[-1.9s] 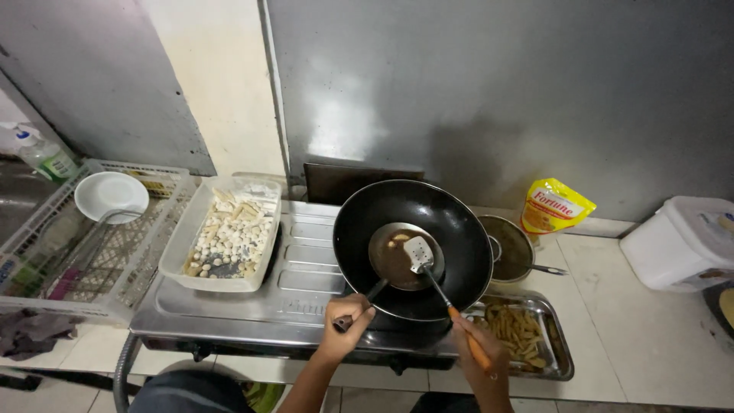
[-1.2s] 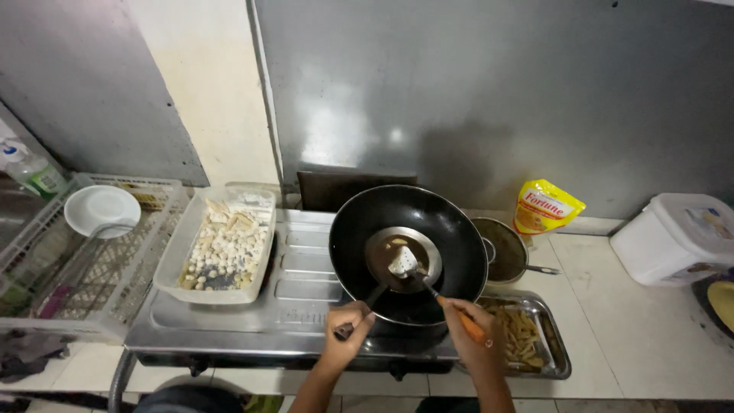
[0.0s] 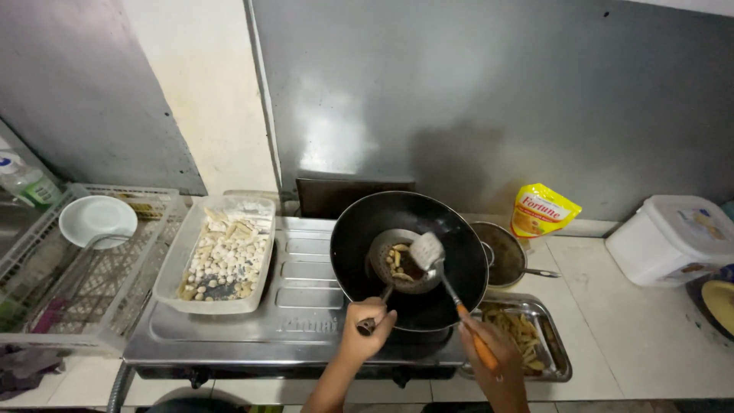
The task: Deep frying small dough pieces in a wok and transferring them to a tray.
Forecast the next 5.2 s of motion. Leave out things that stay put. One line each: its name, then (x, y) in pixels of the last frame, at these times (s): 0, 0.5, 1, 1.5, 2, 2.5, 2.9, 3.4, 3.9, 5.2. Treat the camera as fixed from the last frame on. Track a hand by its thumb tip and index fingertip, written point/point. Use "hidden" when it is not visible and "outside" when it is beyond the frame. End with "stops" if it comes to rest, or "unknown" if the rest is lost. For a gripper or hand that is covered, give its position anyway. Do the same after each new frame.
slotted metal spatula with orange handle: (452, 293) (460, 304) (461, 299) (455, 297) (444, 307) (450, 319) (443, 319) (460, 319) (441, 324) (429, 306)
round metal skimmer with dark handle: (393, 275) (392, 291) stops
small batch of golden fried dough pieces: (398, 262) (398, 275) (388, 276) (393, 272) (392, 277) (389, 282) (388, 281) (391, 280) (390, 271) (391, 268)
left hand: (393, 314)/(371, 327) (379, 328)/(358, 343) (378, 328)/(358, 344) stops
right hand: (462, 333)/(465, 317) (468, 337)/(470, 317) (470, 341)/(471, 329) (466, 335)/(466, 318) (458, 345)/(454, 327) (462, 353)/(461, 339) (456, 350)/(457, 337) (478, 355)/(479, 340) (453, 369)/(448, 349) (439, 325)/(434, 316)

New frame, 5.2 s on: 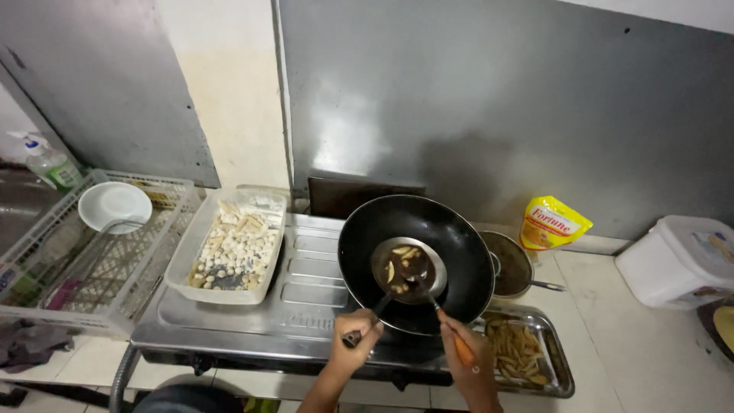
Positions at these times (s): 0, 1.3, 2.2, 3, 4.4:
slotted metal spatula with orange handle: (436, 305) (448, 294) (463, 326) (480, 298) (463, 308)
left hand: (380, 324)/(359, 339) (383, 325)/(360, 340) (386, 318)/(361, 332) (395, 305)/(374, 320) (388, 314)/(364, 329)
right hand: (444, 325)/(440, 316) (470, 312)/(470, 306) (487, 361)/(486, 349) (494, 335)/(496, 325) (478, 337)/(479, 328)

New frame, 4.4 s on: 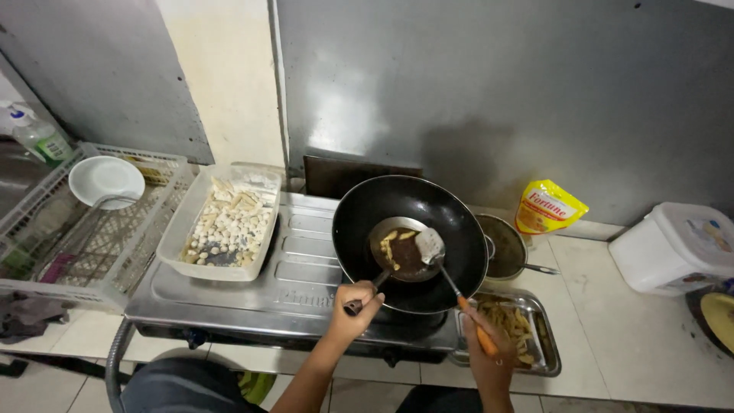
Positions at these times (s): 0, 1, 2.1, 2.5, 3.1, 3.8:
slotted metal spatula with orange handle: (456, 291) (460, 277) (456, 295) (449, 295) (463, 292) (462, 291)
small batch of golden fried dough pieces: (391, 247) (393, 250) (397, 260) stops

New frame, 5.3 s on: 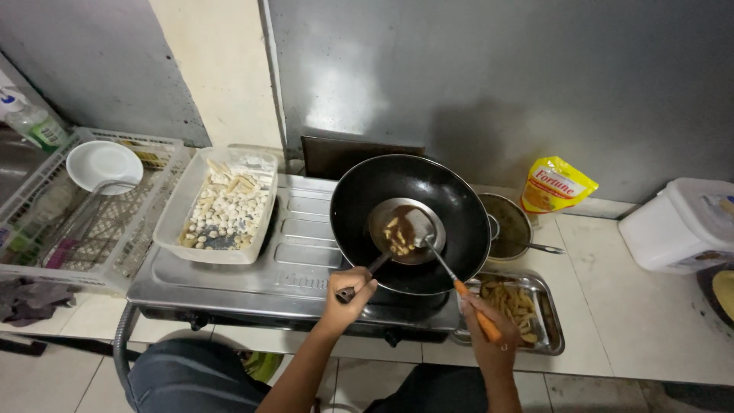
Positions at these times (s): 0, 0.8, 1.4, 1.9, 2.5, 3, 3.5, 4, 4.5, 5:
slotted metal spatula with orange handle: (454, 278) (453, 270) (452, 272) (459, 268) (439, 258) (460, 262) (466, 256) (463, 263) (466, 263) (444, 282)
small batch of golden fried dough pieces: (399, 239) (396, 242) (400, 239) (402, 241) (402, 241) (402, 244) (402, 245) (396, 244) (399, 245) (387, 248)
right hand: (468, 304)/(472, 295) (464, 304)/(469, 294) (466, 301)/(470, 291) (467, 303)/(470, 291) (446, 294)/(446, 283) (474, 303)/(475, 289) (495, 278)/(499, 276) (498, 281)/(494, 282) (496, 292)/(490, 294) (476, 295)/(469, 300)

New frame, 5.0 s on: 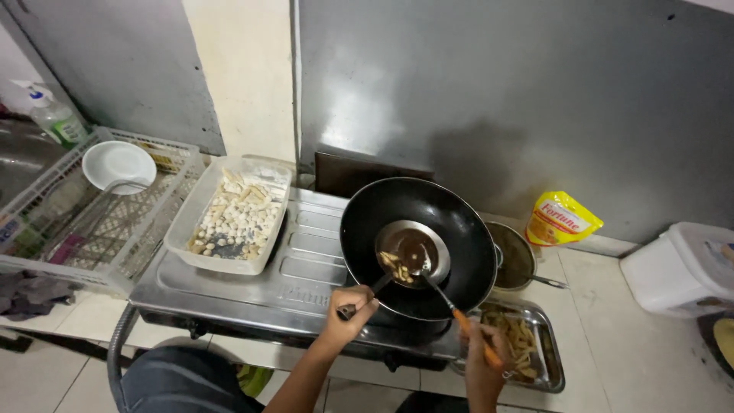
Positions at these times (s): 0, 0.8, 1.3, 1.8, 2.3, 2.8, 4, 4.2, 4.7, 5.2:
slotted metal spatula with orange handle: (451, 305) (471, 296) (460, 297) (472, 291) (466, 297) (464, 296) (469, 303) (455, 302) (488, 281) (487, 287)
round metal skimmer with dark handle: (397, 270) (398, 265) (399, 266) (398, 264) (397, 265) (396, 266) (413, 249) stops
small batch of golden fried dough pieces: (397, 266) (400, 258) (401, 259) (404, 260) (402, 258) (402, 263) (414, 246) (418, 243) (430, 235) (432, 235)
left hand: (376, 298)/(351, 309) (377, 297)/(351, 309) (376, 298)/(352, 310) (376, 297)/(350, 308) (376, 297)/(350, 308) (375, 297)/(351, 309) (403, 272)/(380, 281) stops
right hand: (482, 320)/(475, 325) (483, 329)/(483, 317) (479, 328)/(480, 319) (486, 328)/(485, 318) (481, 328)/(479, 318) (477, 331)/(478, 320) (494, 346)/(493, 332) (470, 341)/(470, 329) (490, 317)/(492, 306) (491, 320)/(495, 307)

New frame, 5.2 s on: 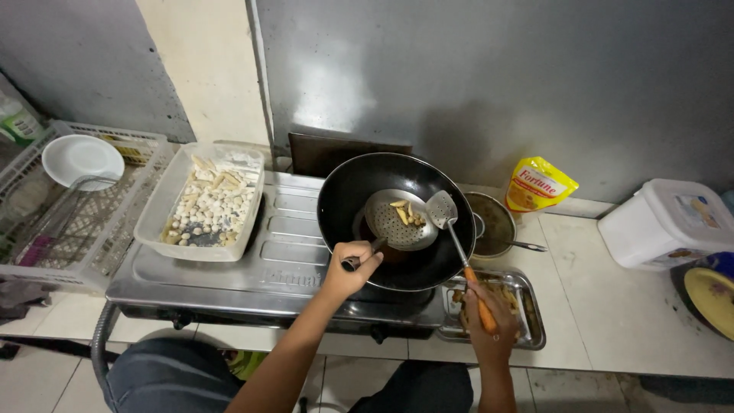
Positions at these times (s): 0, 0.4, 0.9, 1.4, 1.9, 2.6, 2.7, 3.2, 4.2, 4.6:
slotted metal spatula with orange handle: (464, 260) (467, 265) (469, 269) (439, 273) (437, 272) (447, 271) (463, 269) (479, 283) (442, 271) (443, 271)
round metal skimmer with dark handle: (390, 231) (387, 236) (381, 245) (374, 253) (371, 252) (375, 248) (376, 246) (393, 243) (391, 234) (389, 236)
small batch of golden fried dough pieces: (407, 213) (403, 217) (400, 222) (392, 230) (378, 233) (379, 232) (380, 228) (394, 221) (392, 211) (393, 211)
left hand: (380, 255)/(357, 267) (379, 266)/(354, 278) (370, 275)/(345, 288) (361, 284)/(335, 297) (356, 285)/(330, 298) (361, 285)/(344, 297) (362, 288)/(350, 289) (367, 282)/(383, 295) (370, 306)/(358, 312) (367, 308)/(355, 309)
right hand: (469, 293)/(473, 280) (474, 297)/(478, 284) (477, 301)/(481, 290) (448, 303)/(451, 292) (451, 305)/(451, 295) (457, 310)/(460, 299) (469, 308)/(472, 298) (491, 329)/(491, 320) (447, 318)/(452, 305) (442, 312)/(447, 297)

